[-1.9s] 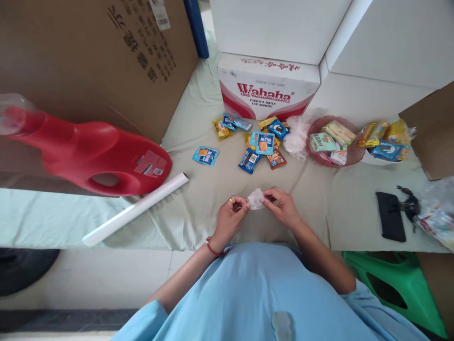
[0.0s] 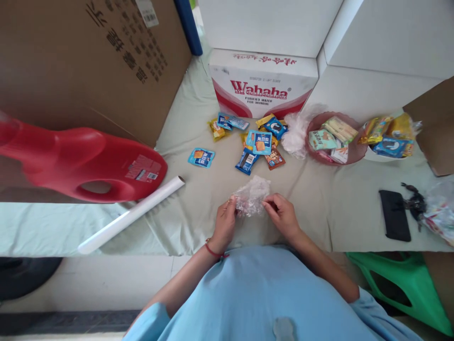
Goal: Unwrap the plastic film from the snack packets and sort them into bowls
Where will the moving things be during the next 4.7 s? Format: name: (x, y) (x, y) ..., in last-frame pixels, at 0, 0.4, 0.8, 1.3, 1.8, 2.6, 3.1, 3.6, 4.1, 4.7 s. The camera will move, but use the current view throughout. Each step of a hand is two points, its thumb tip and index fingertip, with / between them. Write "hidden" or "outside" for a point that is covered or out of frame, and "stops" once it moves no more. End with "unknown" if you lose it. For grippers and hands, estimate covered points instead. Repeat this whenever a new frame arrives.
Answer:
clear plastic film sheet: (251, 197) (257, 206) (255, 211) (254, 214) (260, 210) (257, 206) (260, 198) (255, 193) (258, 202) (255, 207)
left hand: (235, 196)/(244, 209) (246, 205)/(250, 207) (243, 202)/(239, 205) (234, 201)/(236, 197) (243, 208)/(240, 207) (242, 209)/(238, 207) (229, 195)/(225, 201) (249, 201)/(249, 199) (245, 204)/(250, 199) (226, 197)/(226, 204)
right hand: (263, 203)/(263, 207) (269, 194)/(270, 193) (279, 197)/(283, 198) (274, 207)/(274, 206) (278, 204)/(274, 202) (274, 195)/(275, 198) (285, 195)/(288, 198) (265, 226)/(262, 222) (262, 200)/(263, 202) (285, 200)/(285, 204)

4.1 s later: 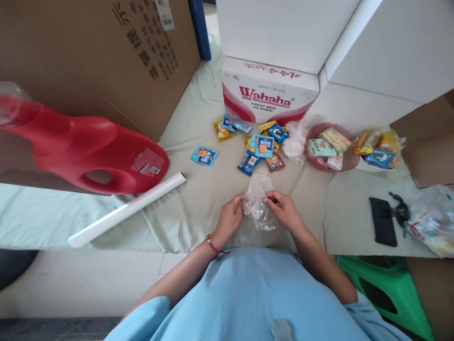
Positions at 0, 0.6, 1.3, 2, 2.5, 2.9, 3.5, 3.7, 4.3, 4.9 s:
clear plastic film sheet: (258, 202) (252, 205) (259, 206) (258, 205) (273, 210) (271, 210) (268, 210) (260, 199) (257, 209) (256, 214)
left hand: (245, 203)/(250, 199) (228, 195)/(227, 202) (250, 196)/(255, 178) (223, 180)/(225, 187) (245, 208)/(250, 196) (244, 212)/(247, 192) (253, 199)/(249, 201) (242, 191)/(241, 195) (224, 220)/(232, 212) (236, 240)/(227, 252)
right hand: (262, 199)/(263, 202) (284, 201)/(284, 205) (274, 220)/(275, 223) (291, 201)/(293, 206) (301, 200)/(299, 201) (290, 175)/(290, 177) (275, 197)/(271, 188) (263, 201)/(262, 186) (263, 199)/(261, 178) (260, 204)/(257, 180)

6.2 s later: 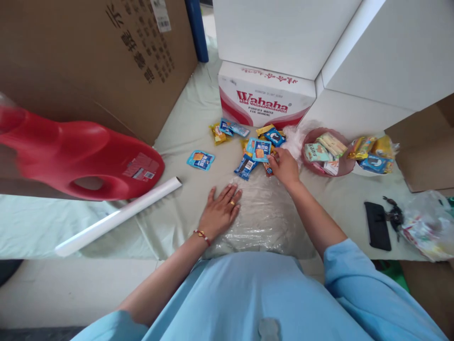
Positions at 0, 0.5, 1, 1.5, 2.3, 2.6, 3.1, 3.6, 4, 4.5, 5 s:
clear plastic film sheet: (262, 216) (262, 216) (262, 216) (262, 216) (262, 216) (262, 216) (259, 217) (262, 214) (252, 207) (256, 208) (265, 208)
yellow snack packet: (247, 147) (247, 147) (245, 143) (250, 148) (257, 200) (259, 207) (257, 209) (257, 209) (257, 209) (257, 208) (261, 208)
light blue cracker packet: (261, 151) (252, 136) (248, 132) stops
right hand: (269, 158)/(272, 152) (260, 145)/(256, 143) (251, 148)/(251, 146) (260, 156)/(260, 158) (265, 208)/(260, 195) (267, 214)/(260, 201) (278, 243)/(273, 233) (285, 221)/(282, 224) (279, 201)/(281, 207) (277, 203)/(280, 209) (288, 194)/(287, 194)

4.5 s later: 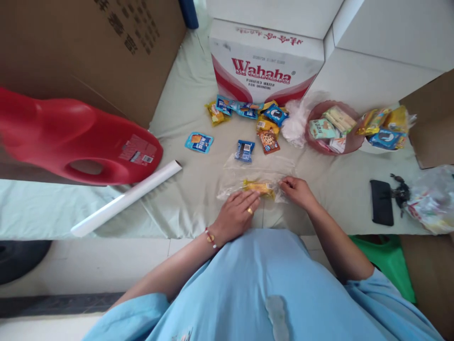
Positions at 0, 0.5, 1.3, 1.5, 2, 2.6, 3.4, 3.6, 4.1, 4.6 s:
clear plastic film sheet: (255, 186) (264, 186) (250, 186) (248, 188) (257, 187) (261, 189) (250, 181) (255, 181) (300, 157) (336, 130)
yellow snack packet: (258, 189) (262, 189) (253, 186) (252, 188) (254, 186) (254, 185) (249, 182) (253, 181) (299, 158) (336, 130)
left hand: (251, 211)/(261, 204) (256, 194)/(262, 188) (246, 202)/(252, 202) (217, 187)/(222, 180) (247, 196)/(251, 193) (250, 202)/(261, 188) (232, 194)/(234, 184) (244, 193)/(240, 178) (238, 202)/(239, 190) (196, 214)/(200, 200)
right hand: (279, 183)/(282, 190) (290, 174)/(289, 175) (260, 197)/(247, 191) (261, 198)/(246, 192) (261, 210)/(247, 197) (281, 195)/(281, 196) (250, 194)/(242, 182) (258, 185)/(251, 176) (308, 159)/(312, 147) (346, 118)/(346, 116)

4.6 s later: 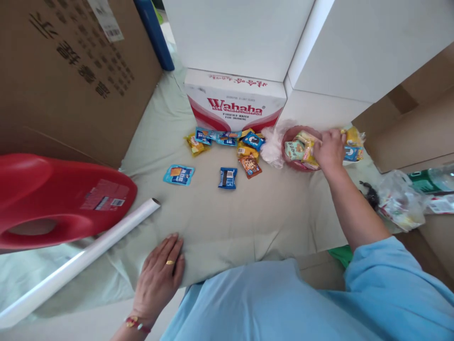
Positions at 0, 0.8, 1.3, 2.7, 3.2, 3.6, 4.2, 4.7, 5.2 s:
clear plastic film sheet: hidden (262, 179) (254, 208) (248, 222) (248, 234) (256, 216) (256, 228) (229, 223) (241, 221)
left hand: (181, 257)/(184, 239) (197, 237)/(203, 233) (255, 209)/(250, 213) (232, 214)/(229, 218) (238, 219)/(239, 217) (221, 210)/(226, 215) (226, 214)/(228, 220) (190, 205)/(207, 208) (194, 238)/(185, 229)
right hand: (315, 140)/(314, 138) (273, 179)/(272, 178) (264, 210)/(266, 209) (274, 198)/(274, 195) (254, 212)/(253, 211) (294, 202)/(292, 210) (268, 195)/(263, 187) (253, 211)/(247, 214) (292, 234)/(281, 239)

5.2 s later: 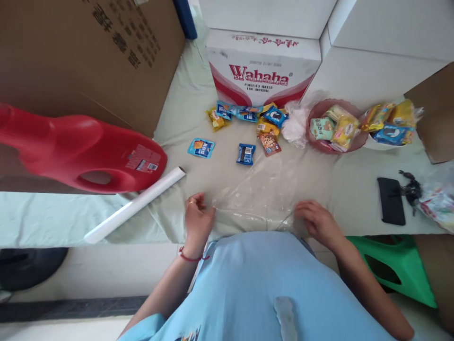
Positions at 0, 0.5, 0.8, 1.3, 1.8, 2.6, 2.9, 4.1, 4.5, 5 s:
clear plastic film sheet: (255, 194) (266, 194) (278, 194) (275, 195) (272, 198) (272, 198) (272, 198) (270, 185) (268, 184) (269, 191)
yellow snack packet: (267, 128) (267, 128) (267, 128) (267, 128) (266, 128) (301, 193) (295, 189) (270, 192) (274, 192) (266, 191)
blue cookie packet with white circle: (275, 116) (275, 116) (275, 116) (275, 116) (276, 111) (269, 126) stops
left hand: (212, 205)/(205, 196) (247, 188)/(248, 176) (247, 190)/(248, 177) (240, 195)/(243, 182) (255, 199)/(254, 181) (251, 198)/(251, 182) (247, 196)/(247, 180) (222, 180)/(220, 176) (262, 200)/(274, 192) (244, 196)/(253, 196)
right hand: (306, 214)/(294, 218) (285, 210)/(280, 195) (296, 216)/(292, 200) (319, 181)/(313, 177) (267, 136)/(268, 125) (305, 201)/(302, 193) (299, 197)/(297, 186) (297, 169)/(294, 167) (272, 168)/(272, 161) (273, 197)/(261, 195)

